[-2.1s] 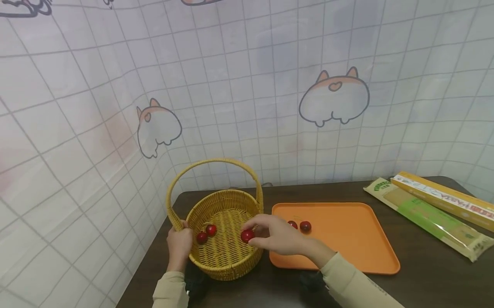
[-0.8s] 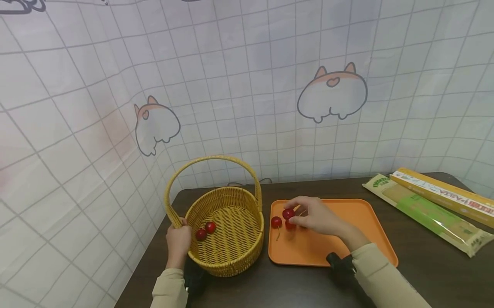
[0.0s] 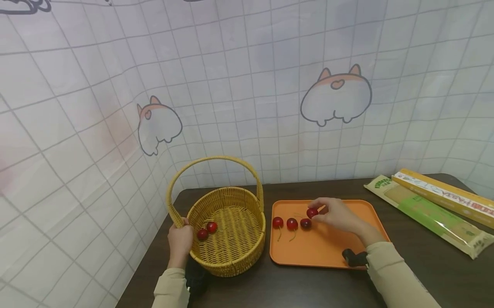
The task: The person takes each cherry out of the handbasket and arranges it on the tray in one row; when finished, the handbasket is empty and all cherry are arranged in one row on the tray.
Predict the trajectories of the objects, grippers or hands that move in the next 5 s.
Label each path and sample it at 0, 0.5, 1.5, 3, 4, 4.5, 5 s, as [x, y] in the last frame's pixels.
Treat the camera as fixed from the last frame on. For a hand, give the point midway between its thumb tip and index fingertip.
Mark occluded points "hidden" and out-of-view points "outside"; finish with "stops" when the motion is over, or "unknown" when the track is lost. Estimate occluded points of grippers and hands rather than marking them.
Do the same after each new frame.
red cherry: [312, 213] [319, 217] [319, 223] stops
right hand: [308, 210] [314, 215] [313, 221] [308, 207] [261, 225] [242, 221] [229, 221]

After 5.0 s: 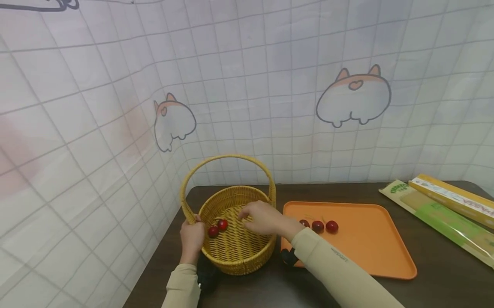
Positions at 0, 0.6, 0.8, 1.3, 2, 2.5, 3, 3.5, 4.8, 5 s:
red cherry: [222, 225] [222, 225] [222, 225] [222, 225] [225, 229] [228, 234] [229, 236] [228, 237] [246, 224] [254, 225]
right hand: [240, 220] [229, 218] [227, 215] [223, 216] [223, 226] [226, 232] [228, 233] [227, 235] [242, 220] [251, 223]

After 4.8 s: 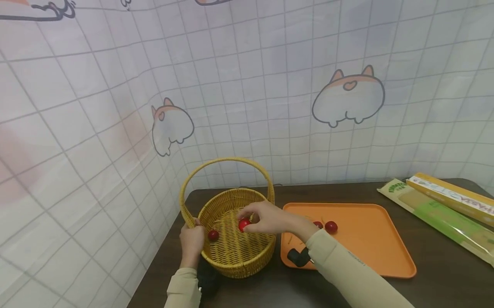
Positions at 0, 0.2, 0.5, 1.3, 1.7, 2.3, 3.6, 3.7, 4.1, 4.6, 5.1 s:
red cherry: [245, 225] [253, 226] [266, 225] [315, 214] [330, 214] [346, 218] [345, 227] stops
right hand: [240, 222] [249, 224] [262, 222] [310, 211] [324, 211] [340, 215] [338, 223] [338, 223] [337, 222] [337, 208] [325, 206]

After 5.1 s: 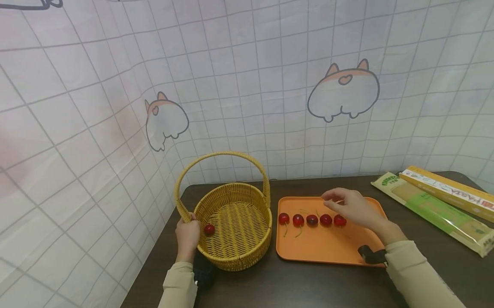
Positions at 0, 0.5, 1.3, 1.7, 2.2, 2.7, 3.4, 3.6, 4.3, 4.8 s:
right hand: [320, 200] [287, 214] [244, 222] [233, 222] [224, 212] [218, 205] [211, 216] [208, 221] [213, 236] [211, 229]

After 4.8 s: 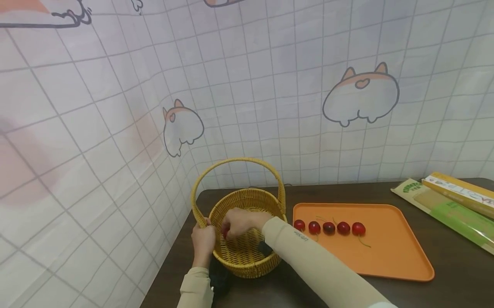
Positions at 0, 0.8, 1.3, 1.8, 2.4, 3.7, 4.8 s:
red cherry: [226, 233] [236, 221] [256, 225] [276, 221] [306, 216] [372, 207] [377, 230]
right hand: [226, 234] [232, 219] [252, 223] [274, 219] [302, 214] [364, 205] [370, 225]

